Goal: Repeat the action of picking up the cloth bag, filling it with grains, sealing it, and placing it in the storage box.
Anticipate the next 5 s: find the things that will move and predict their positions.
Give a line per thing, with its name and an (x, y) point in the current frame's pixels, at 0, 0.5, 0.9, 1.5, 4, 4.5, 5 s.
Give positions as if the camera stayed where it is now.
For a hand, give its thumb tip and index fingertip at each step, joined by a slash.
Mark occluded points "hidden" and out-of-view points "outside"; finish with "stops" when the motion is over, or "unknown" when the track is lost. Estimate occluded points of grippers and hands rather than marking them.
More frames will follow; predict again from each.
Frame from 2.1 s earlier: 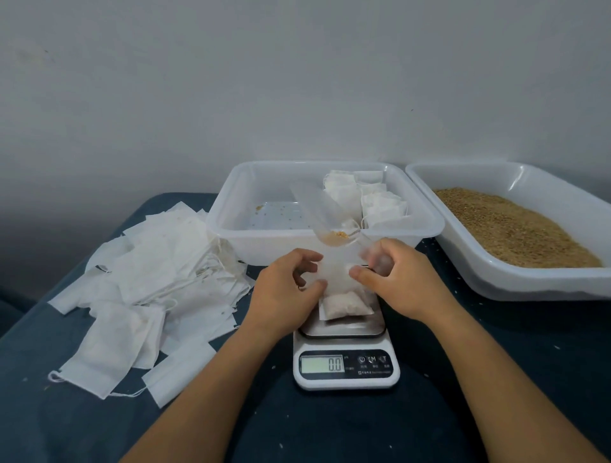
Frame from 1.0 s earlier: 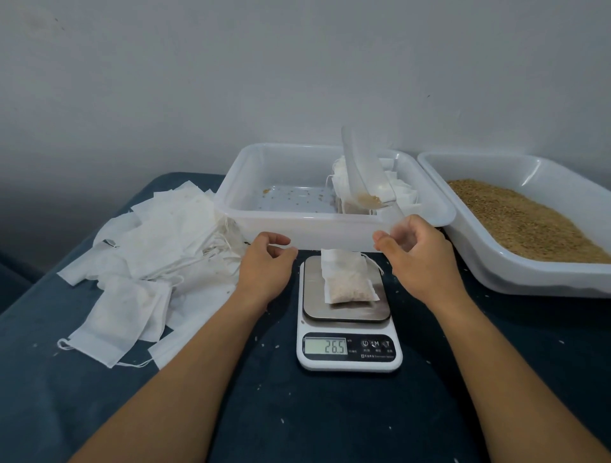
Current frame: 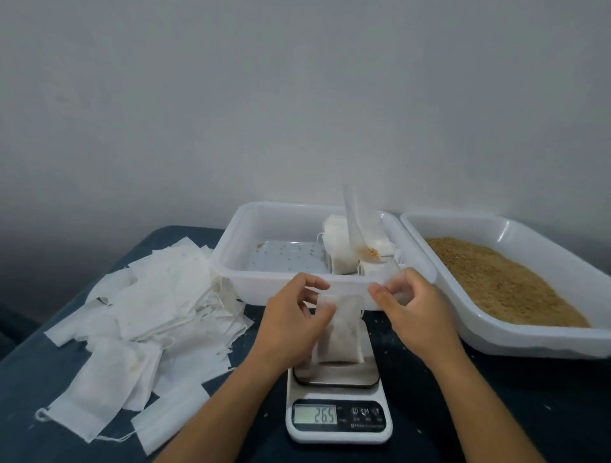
clear plastic scoop: (368, 234) (466, 254) (463, 274) (460, 274) (462, 283) stops
white cloth drawstring bag: (339, 329) (341, 255) (347, 249) (350, 261) (341, 251) stops
white cloth drawstring bag: (170, 417) hidden hidden hidden (232, 320) (313, 313) (309, 320)
left hand: (331, 303)/(328, 290) (333, 232)/(336, 223) (345, 226)/(352, 222) (347, 240)/(349, 247) unknown
right hand: (371, 284)/(384, 294) (478, 271)/(488, 282) (480, 290)/(485, 300) (469, 281)/(476, 289) (257, 291)/(260, 290) (333, 296)/(333, 302) (316, 306)/(325, 307)

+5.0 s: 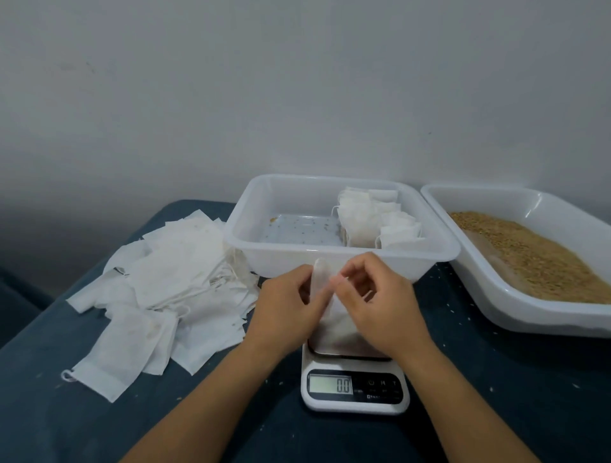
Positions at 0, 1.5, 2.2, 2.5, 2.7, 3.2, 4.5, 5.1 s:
clear plastic scoop: (491, 256) (491, 256) (491, 256) (491, 256) (491, 256) (491, 256) (469, 235) (494, 196)
white cloth drawstring bag: (325, 291) (331, 292) (325, 298) (322, 306) (323, 305) (340, 288) (324, 272) (318, 269)
left hand: (330, 278)/(321, 298) (323, 279)/(318, 260) (333, 324)/(350, 294) (333, 336)/(346, 313) (340, 336)/(352, 315) (357, 306)/(342, 292) (345, 285)/(336, 273) (339, 282)/(331, 272)
right hand: (332, 278)/(341, 279) (329, 302)/(329, 284) (337, 298)/(337, 301) (334, 311)/(330, 325) (324, 315)/(338, 330) (483, 240)/(499, 224) (461, 236)/(482, 255) (516, 217)/(520, 242)

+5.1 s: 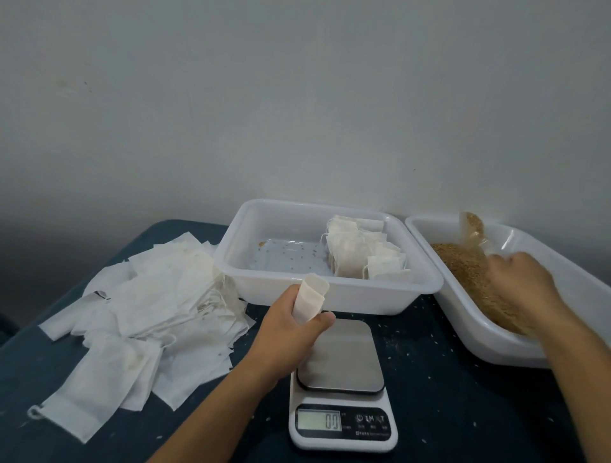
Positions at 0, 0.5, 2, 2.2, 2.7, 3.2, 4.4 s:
clear plastic scoop: (474, 234) (373, 263) (340, 294) (346, 278) (511, 284) (493, 286) (350, 305)
white cloth drawstring bag: (309, 300) (302, 300) (305, 309) (304, 307) (304, 308) (309, 313) (298, 306)
left hand: (330, 313)/(321, 302) (320, 313)/(312, 301) (321, 321)/(311, 311) (319, 320)/(308, 311) (319, 322)/(311, 313) (324, 326)/(319, 322) (317, 314)/(310, 304)
right hand: (493, 254)/(497, 277) (424, 285)/(419, 278) (386, 273)/(382, 250) (405, 265)/(398, 247) (514, 281)/(535, 277) (473, 282)/(490, 301) (427, 301)/(413, 277)

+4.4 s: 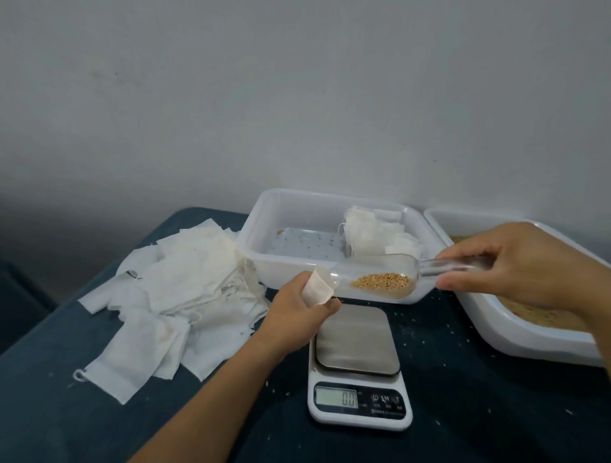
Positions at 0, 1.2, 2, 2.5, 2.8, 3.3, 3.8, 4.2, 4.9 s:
clear plastic scoop: (380, 275) (377, 276) (319, 229) (385, 200) (381, 203) (459, 222) (489, 280) hidden hidden
white cloth drawstring bag: (317, 290) (318, 291) (324, 314) (360, 289) (360, 291) (348, 285) (349, 286) (366, 276) (434, 221)
left hand: (336, 299)/(329, 288) (340, 296)/(335, 284) (349, 314)/(363, 308) (358, 294)/(369, 287) (369, 318)/(371, 297) (355, 311)/(352, 289) (354, 309)/(352, 293) (375, 297)/(372, 286) (426, 226)/(430, 221)
right hand: (447, 286)/(433, 264) (438, 293)/(427, 271) (342, 300)/(351, 293) (377, 275)/(390, 280) (377, 276)/(393, 283) (466, 258)/(479, 243) (496, 289)/(500, 287) (399, 255)/(392, 243) (459, 208)/(454, 221)

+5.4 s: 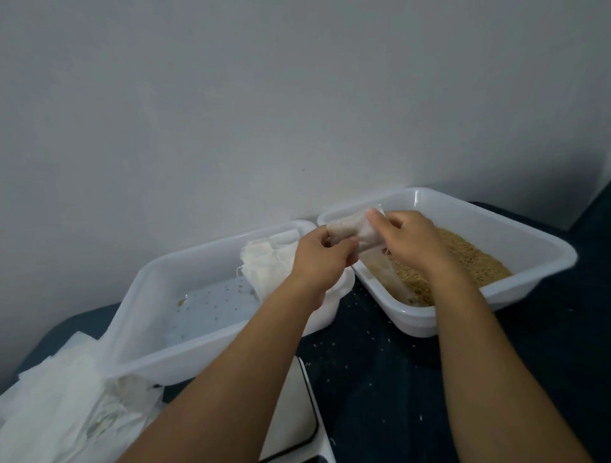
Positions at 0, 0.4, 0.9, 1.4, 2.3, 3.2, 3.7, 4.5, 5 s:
white cloth drawstring bag: (354, 232) (355, 234) (353, 235) (340, 236) (247, 331) (252, 388) (260, 398) (275, 386) (275, 386)
left hand: (351, 242)/(352, 237) (350, 246)/(351, 239) (350, 246)/(351, 239) (355, 257)/(353, 246) (269, 363)/(263, 345) (235, 389)/(228, 372) (234, 396)/(225, 364) (214, 387)/(217, 379) (214, 387)/(218, 378)
right hand: (368, 208)/(370, 237) (373, 203)/(392, 242) (371, 204)/(387, 245) (347, 210)/(348, 222) (251, 325)/(247, 325) (259, 374)/(248, 320) (268, 360)/(263, 326) (300, 343)/(299, 352) (293, 333)/(292, 342)

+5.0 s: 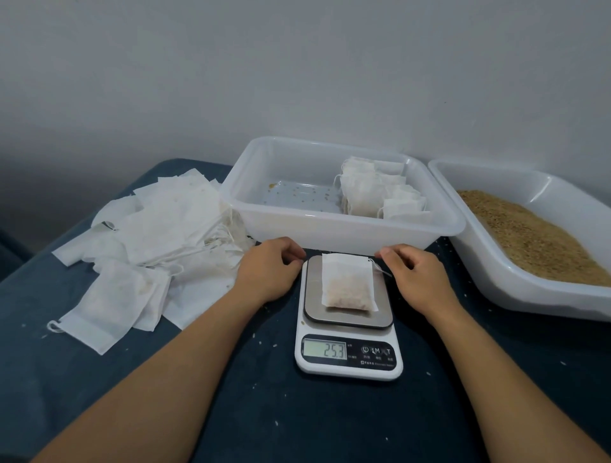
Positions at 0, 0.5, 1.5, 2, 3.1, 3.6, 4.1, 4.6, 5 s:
white cloth drawstring bag: (347, 283) (347, 283) (333, 200) (361, 194) stops
white cloth drawstring bag: (199, 293) (199, 293) (199, 293) (199, 293) (196, 296) (202, 277) (290, 223) (343, 236) (347, 222)
right hand: (384, 248)/(377, 256) (381, 247)/(374, 262) (351, 176)/(352, 182) (372, 186)/(366, 192) (194, 262)/(179, 252) (214, 240)/(225, 251) (311, 203)/(295, 204) (357, 234)/(348, 229) (357, 230)/(348, 228)

